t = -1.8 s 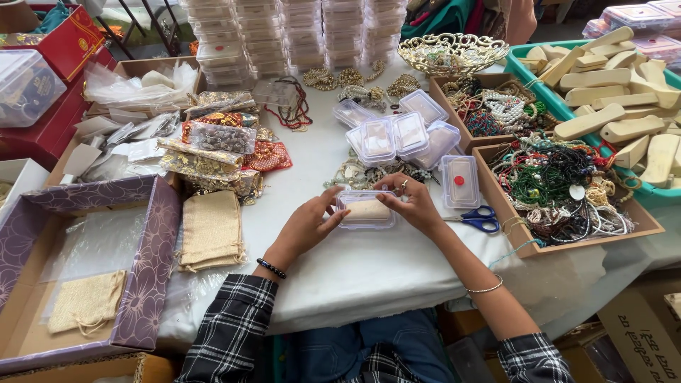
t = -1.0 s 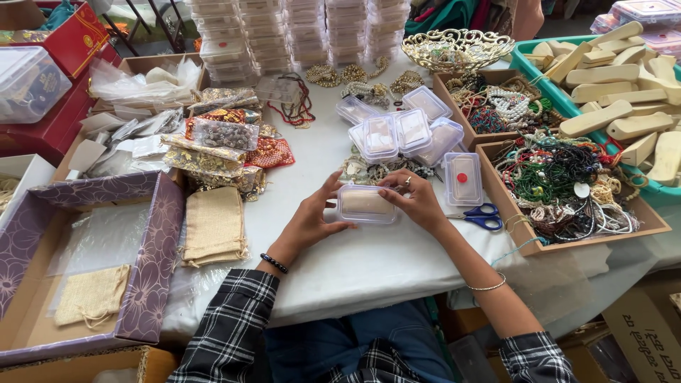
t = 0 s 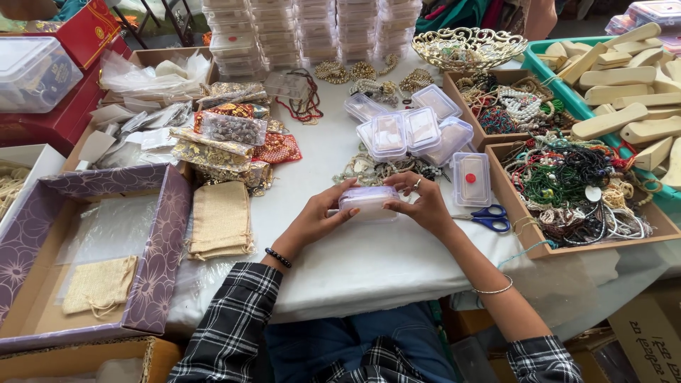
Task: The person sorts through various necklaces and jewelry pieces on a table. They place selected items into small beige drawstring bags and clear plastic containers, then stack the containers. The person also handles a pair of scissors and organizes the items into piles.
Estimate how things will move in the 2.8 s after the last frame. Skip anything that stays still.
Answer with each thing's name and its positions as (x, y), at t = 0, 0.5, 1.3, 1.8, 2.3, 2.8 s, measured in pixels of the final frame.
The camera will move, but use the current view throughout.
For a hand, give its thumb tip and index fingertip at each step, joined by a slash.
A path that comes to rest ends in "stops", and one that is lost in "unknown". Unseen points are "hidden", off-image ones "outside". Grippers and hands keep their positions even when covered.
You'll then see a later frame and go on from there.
left hand: (356, 211)/(356, 178) (355, 210)/(357, 181) (355, 209)/(348, 181) (355, 211)/(351, 188) (353, 209)/(351, 192) (358, 225)/(351, 180)

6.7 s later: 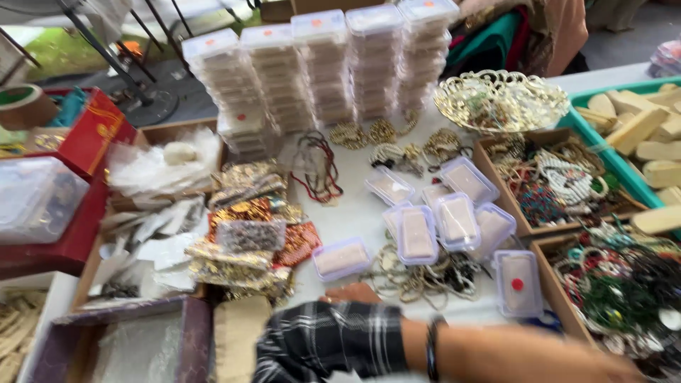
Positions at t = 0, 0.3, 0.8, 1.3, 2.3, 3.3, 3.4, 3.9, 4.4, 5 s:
clear plastic box with beige pouch inside: (340, 260) (340, 260) (340, 260) (356, 245) stops
empty clear plastic box with red sticker: (309, 163) (309, 163) (278, 160) (310, 181) (312, 277) stops
pale beaded necklace: (396, 277) (396, 277) (396, 277) (396, 277) (371, 280) (388, 303) (389, 306) (392, 304) (373, 300) (380, 302)
left hand: (666, 376)/outside (387, 196)/(405, 199) (303, 164)/(301, 148) (318, 199)/(321, 176) (364, 295)/(362, 284) (304, 294)/(320, 287) (294, 301)/(315, 282) (341, 298)/(377, 284) (309, 298)/(345, 271) (394, 324)/(391, 293)
right hand: (313, 317)/(319, 313) (307, 326)/(318, 322) (310, 322)/(309, 315) (314, 300)/(323, 263) (379, 294)/(373, 283) (394, 288)/(400, 280) (394, 287)/(400, 279) (397, 283)/(390, 274) (386, 301)/(380, 283) (384, 300)/(370, 284)

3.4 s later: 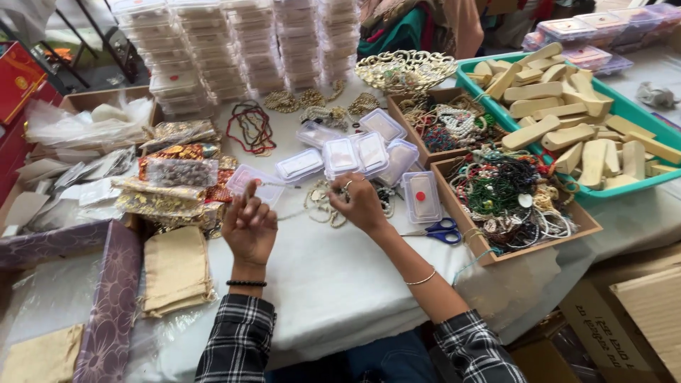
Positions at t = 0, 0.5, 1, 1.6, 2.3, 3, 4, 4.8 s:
beige drawstring pouch: (177, 268) (177, 268) (177, 268) (177, 268) (177, 268) (177, 268) (189, 257) (226, 146)
left hand: (236, 196)/(255, 181) (280, 195)/(315, 192) (251, 197)/(284, 180) (330, 225)/(329, 206) (306, 211)/(300, 202) outside (186, 289)/(190, 271) (232, 153)/(220, 152)
right hand: (329, 194)/(334, 188) (333, 194)/(327, 189) (324, 210)/(318, 194) (322, 210)/(310, 198) (323, 206)/(314, 191) (325, 208)/(317, 193) (323, 211)/(316, 199) (319, 211)/(313, 200)

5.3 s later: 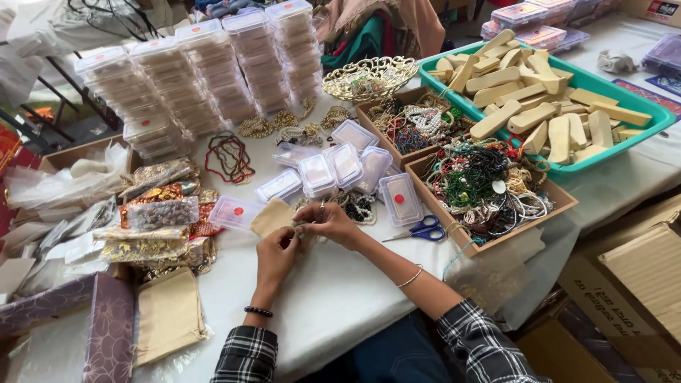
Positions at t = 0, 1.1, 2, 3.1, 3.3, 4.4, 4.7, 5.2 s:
beige drawstring pouch: (275, 219) (274, 217) (273, 222) (303, 236) (304, 232) (304, 253) (307, 256) (310, 259)
left hand: (298, 235)/(297, 233) (287, 226)/(287, 220) (279, 225)/(282, 219) (274, 221)/(291, 215) (284, 230)/(296, 217) (284, 233)/(298, 233) (287, 234)/(299, 233) (303, 234)/(305, 239)
right hand: (302, 228)/(296, 220) (297, 249)/(295, 247) (303, 239)/(297, 228) (307, 218)/(303, 210) (312, 211)/(308, 213) (314, 214)/(309, 210) (304, 221)/(300, 225) (306, 237)/(306, 231)

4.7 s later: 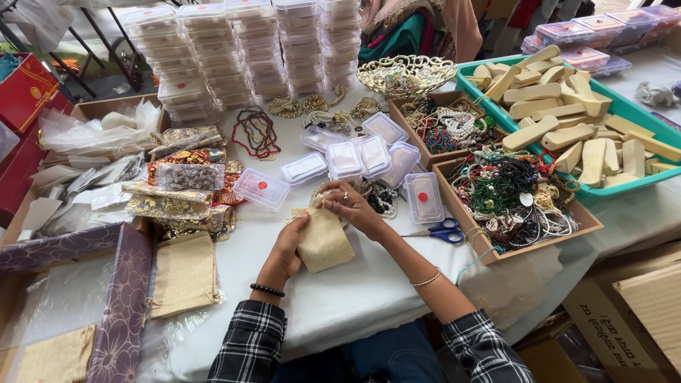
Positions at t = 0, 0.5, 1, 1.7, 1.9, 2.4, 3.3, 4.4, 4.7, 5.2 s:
beige drawstring pouch: (322, 238) (325, 241) (323, 243) (315, 235) (318, 224) (321, 217) (317, 223) (322, 221) (315, 225) (314, 233)
left hand: (304, 214)/(316, 216) (322, 216)/(321, 222) (319, 216)/(316, 216) (308, 212)/(304, 203) (296, 208)/(290, 199) (295, 208)/(300, 208) (307, 216)/(309, 217) (307, 208)/(298, 196) (296, 205)/(305, 204) (292, 221)/(298, 208)
right hand: (326, 203)/(321, 207) (324, 219)/(325, 213) (324, 219)/(322, 211) (320, 208)/(321, 204) (326, 200)/(327, 196) (326, 197)/(331, 192) (319, 214)/(315, 203) (327, 209)/(325, 198) (325, 203)/(321, 198) (329, 210)/(320, 204)

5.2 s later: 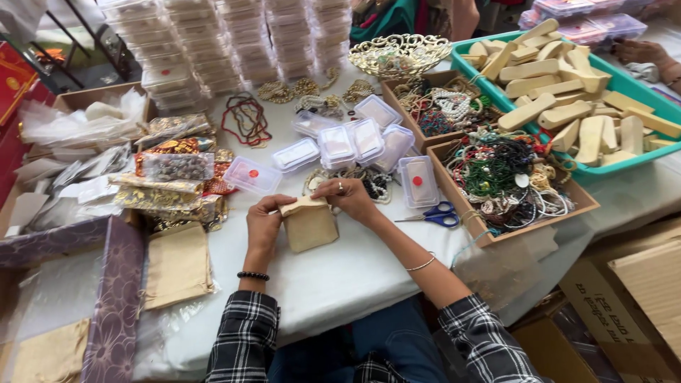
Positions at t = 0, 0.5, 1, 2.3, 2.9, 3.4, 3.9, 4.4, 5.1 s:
beige drawstring pouch: (310, 223) (310, 223) (311, 222) (313, 217) (312, 218) (311, 214) (313, 212) (311, 207) (313, 199)
left hand: (287, 211)/(292, 199) (288, 220)/(301, 208) (275, 210)/(289, 195) (289, 204)/(289, 199) (289, 201)/(282, 200) (287, 207)/(294, 198) (289, 204)/(297, 195) (299, 207)/(293, 189) (291, 199)/(294, 179)
right hand: (323, 200)/(314, 194) (321, 201)/(312, 199) (322, 203)/(310, 202) (326, 193)/(315, 188) (328, 195)/(322, 194) (332, 194)/(321, 194) (321, 197)/(319, 192) (324, 194)/(318, 175) (332, 188)/(325, 182)

